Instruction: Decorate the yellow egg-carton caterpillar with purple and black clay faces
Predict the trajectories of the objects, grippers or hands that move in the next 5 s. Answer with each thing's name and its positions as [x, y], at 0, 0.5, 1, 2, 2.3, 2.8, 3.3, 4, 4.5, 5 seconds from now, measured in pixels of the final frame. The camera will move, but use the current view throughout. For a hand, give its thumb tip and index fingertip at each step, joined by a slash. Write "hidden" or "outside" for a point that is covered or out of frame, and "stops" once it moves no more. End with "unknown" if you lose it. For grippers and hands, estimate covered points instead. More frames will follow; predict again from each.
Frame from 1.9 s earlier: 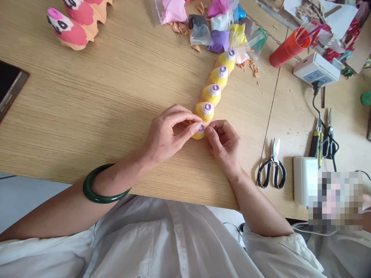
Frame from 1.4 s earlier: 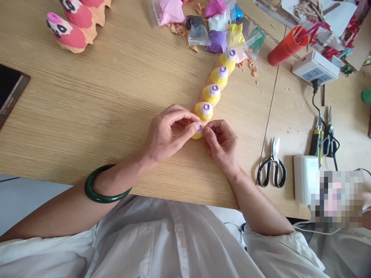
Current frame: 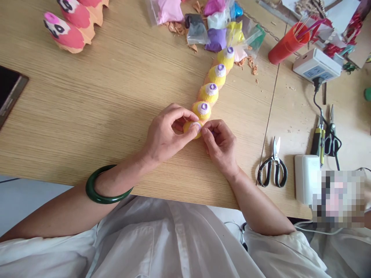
yellow egg-carton caterpillar: [209, 93] [208, 93] [208, 93] [210, 91] [213, 92] [204, 108] stops
small piece of purple clay: hidden [213, 134] [217, 130] [223, 123] [228, 118] hidden hidden hidden hidden hidden
left hand: [201, 125]/[197, 124] [195, 121]/[198, 124] [196, 120]/[197, 123] [186, 107]/[187, 111] [198, 129]/[201, 95] [182, 106]/[190, 112] [182, 108]/[186, 112] [188, 109]/[186, 113] [185, 108]/[186, 110] [188, 112]/[187, 113]
right hand: [201, 127]/[202, 132] [198, 128]/[203, 132] [203, 123]/[204, 132] [218, 118]/[219, 119] [229, 111]/[221, 113] [226, 115]/[216, 119] [233, 108]/[223, 117] [225, 110]/[223, 108] [223, 112]/[221, 115] [226, 112]/[219, 120]

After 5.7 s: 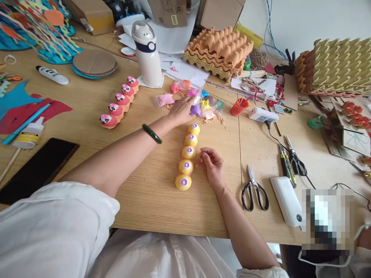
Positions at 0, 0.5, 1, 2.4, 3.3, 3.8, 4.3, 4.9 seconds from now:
bag of purple clay: [196, 110] [197, 105] [173, 118] [161, 191] [168, 208] [169, 206] [167, 202] [154, 200]
left hand: [192, 117]/[198, 97] [196, 110]/[202, 97] [183, 130]/[176, 126] [171, 194]/[168, 183] [170, 213]/[182, 196] [171, 212]/[181, 197] [163, 207]/[157, 213] [153, 198]/[148, 213]
right hand: [202, 152]/[200, 151] [203, 152]/[200, 152] [204, 156]/[203, 158] [201, 175]/[200, 176] [177, 209]/[179, 209] [172, 215]/[176, 212] [172, 206]/[175, 210] [170, 197]/[171, 204]

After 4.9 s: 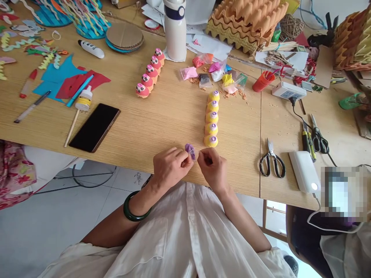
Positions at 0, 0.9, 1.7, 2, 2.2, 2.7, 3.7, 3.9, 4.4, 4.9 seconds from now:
bag of purple clay: [190, 151] [192, 155] stops
small piece of purple clay: hidden hidden [216, 150] [226, 149] hidden hidden hidden hidden hidden hidden
left hand: [187, 153]/[183, 164] [193, 156]/[197, 150] [194, 155]/[196, 149] [194, 157]/[198, 151] [194, 157]/[197, 153] [194, 158]/[199, 151] [195, 157]/[198, 152] [195, 157]/[199, 152] [197, 156]/[195, 156] [195, 156]/[196, 155]
right hand: [201, 154]/[201, 160] [203, 153]/[205, 154] [212, 154]/[209, 149] [221, 149]/[221, 137] [219, 147]/[219, 137] [213, 150]/[209, 151] [210, 159]/[203, 160] [208, 160]/[203, 163] [202, 161]/[199, 165] [209, 152]/[206, 151]

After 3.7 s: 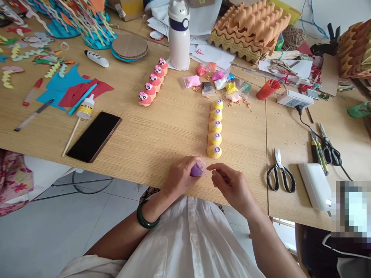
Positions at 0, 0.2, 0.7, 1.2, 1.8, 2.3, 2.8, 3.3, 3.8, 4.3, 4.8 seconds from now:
left hand: [196, 169]/[201, 163] [197, 168]/[201, 163] [199, 168]/[197, 167] [196, 167]/[198, 166] [200, 167]/[198, 166] [206, 169]/[199, 167] [205, 169]/[199, 167] [201, 169]/[200, 165] [201, 169]/[200, 167] [202, 168]/[199, 167] [203, 171]/[200, 160]
right hand: [213, 173]/[206, 173] [211, 173]/[206, 176] [204, 176]/[201, 179] [212, 166]/[209, 165] [206, 167]/[207, 171] [207, 170]/[200, 172] [209, 170]/[202, 174] [210, 173]/[196, 172] [208, 172]/[197, 171] [207, 171]/[198, 170] [201, 166]/[202, 172]

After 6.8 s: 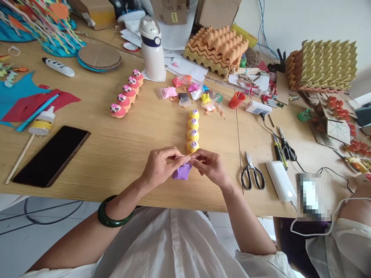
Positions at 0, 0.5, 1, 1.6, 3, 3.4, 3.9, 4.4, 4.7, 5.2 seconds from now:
bag of purple clay: [183, 169] [193, 146] [187, 139] [187, 145] [190, 152] [190, 149] stops
left hand: [191, 157]/[183, 165] [195, 138]/[195, 138] [190, 128]/[196, 129] [192, 134]/[197, 128] [196, 142]/[205, 135] [194, 139]/[203, 133] [200, 137]/[194, 145] [196, 136]/[189, 145] [192, 132]/[187, 145] [193, 136]/[189, 147]
right hand: [186, 161]/[190, 163] [201, 139]/[201, 142] [198, 139]/[196, 137] [194, 141]/[195, 141] [199, 145]/[199, 149] [200, 139]/[200, 143] [194, 143]/[197, 149] [195, 142]/[196, 149] [194, 143]/[196, 152] [195, 141]/[196, 147]

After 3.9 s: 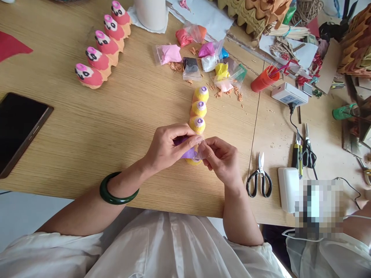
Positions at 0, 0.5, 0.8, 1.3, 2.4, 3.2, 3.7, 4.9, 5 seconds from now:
bag of purple clay: [190, 150] [188, 144] [188, 146] [188, 148] [224, 77] [205, 74] stops
bag of black clay: [191, 68] [191, 68] [191, 68] [191, 68] [191, 68] [189, 65] [195, 44] [135, 157] hidden
left hand: [206, 138]/[196, 146] [201, 135]/[190, 144] [196, 129]/[186, 145] [198, 134]/[190, 147] [188, 121]/[191, 116] [204, 146]/[206, 139] [203, 147]/[200, 145] [153, 148]/[157, 140] unknown
right hand: [197, 146]/[200, 152] [198, 146]/[199, 151] [197, 146]/[199, 154] [199, 143]/[199, 148] [230, 82]/[233, 88] [192, 77]/[196, 69] [216, 28]/[215, 37] [217, 155]/[216, 158] [218, 154]/[217, 156]

